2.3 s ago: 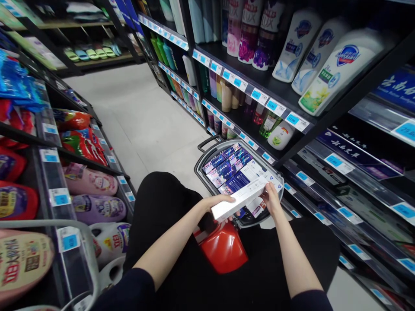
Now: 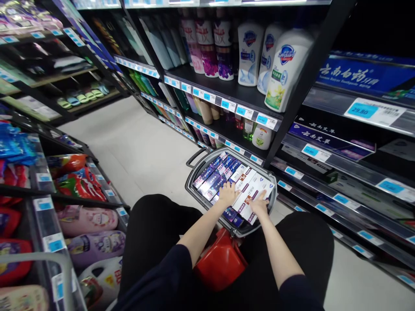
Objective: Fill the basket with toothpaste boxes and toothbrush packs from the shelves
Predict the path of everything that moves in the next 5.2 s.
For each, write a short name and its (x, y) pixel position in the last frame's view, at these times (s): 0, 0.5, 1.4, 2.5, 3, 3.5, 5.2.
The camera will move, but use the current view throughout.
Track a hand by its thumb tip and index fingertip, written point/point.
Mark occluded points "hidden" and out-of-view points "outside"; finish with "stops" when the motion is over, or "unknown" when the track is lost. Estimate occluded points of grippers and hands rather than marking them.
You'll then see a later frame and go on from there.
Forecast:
white toothpaste box: (239, 181) (240, 181) (225, 188) stops
left hand: (240, 191)/(234, 185) (239, 191)/(234, 185) (205, 216)/(206, 212) (202, 205)/(202, 195) (212, 210)/(208, 198) (212, 217)/(209, 200) unknown

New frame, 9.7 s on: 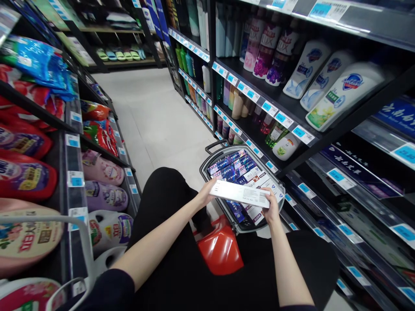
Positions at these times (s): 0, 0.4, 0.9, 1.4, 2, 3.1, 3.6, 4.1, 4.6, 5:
white toothpaste box: (241, 194) (241, 194) (240, 196) (239, 196) (238, 197) (241, 203) (243, 195) (241, 188) (244, 175) (247, 177)
left hand: (217, 176)/(223, 182) (218, 176)/(223, 182) (220, 178)/(223, 183) (220, 178)/(223, 183) (219, 182)/(222, 187) (227, 202)/(231, 201) (224, 189)/(228, 187) (222, 186)/(224, 182) (236, 178)/(233, 175) (236, 183)/(235, 178)

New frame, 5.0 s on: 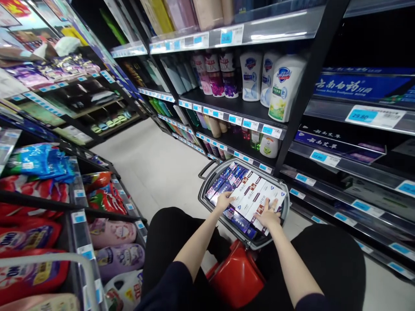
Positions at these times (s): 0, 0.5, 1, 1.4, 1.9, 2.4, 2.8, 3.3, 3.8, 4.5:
left hand: (236, 199)/(234, 194) (248, 200)/(246, 187) (251, 205)/(249, 192) (251, 205)/(248, 192) (254, 213)/(249, 194) stops
right hand: (256, 212)/(269, 198) (255, 211)/(269, 197) (255, 206)/(270, 197) (256, 206)/(270, 198) (256, 206)/(271, 197) (256, 207)/(269, 198) (257, 209)/(263, 199) (276, 204)/(279, 205) (277, 203)/(278, 206) (272, 202)/(281, 207)

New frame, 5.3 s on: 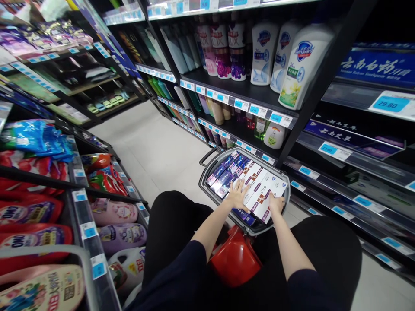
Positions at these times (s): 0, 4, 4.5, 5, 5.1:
white toothpaste box: hidden hidden hidden (300, 181) (269, 198)
left hand: (250, 212)/(249, 184) (244, 222)/(245, 208) (240, 220)/(242, 205) (245, 221)/(243, 191) (243, 215)/(241, 181)

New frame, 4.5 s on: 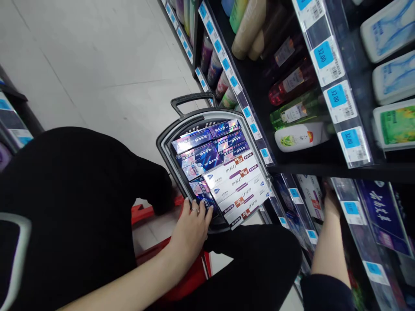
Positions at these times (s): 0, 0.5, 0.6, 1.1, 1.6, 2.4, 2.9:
white toothpaste box: hidden (301, 224) (264, 234) (226, 201) (233, 202) (213, 209) (207, 214)
left hand: (205, 232)/(214, 208) (220, 257)/(234, 206) (230, 270)/(246, 206) (203, 194)/(202, 181) (208, 200)/(209, 192) (198, 183)/(194, 174) (200, 197)/(196, 181)

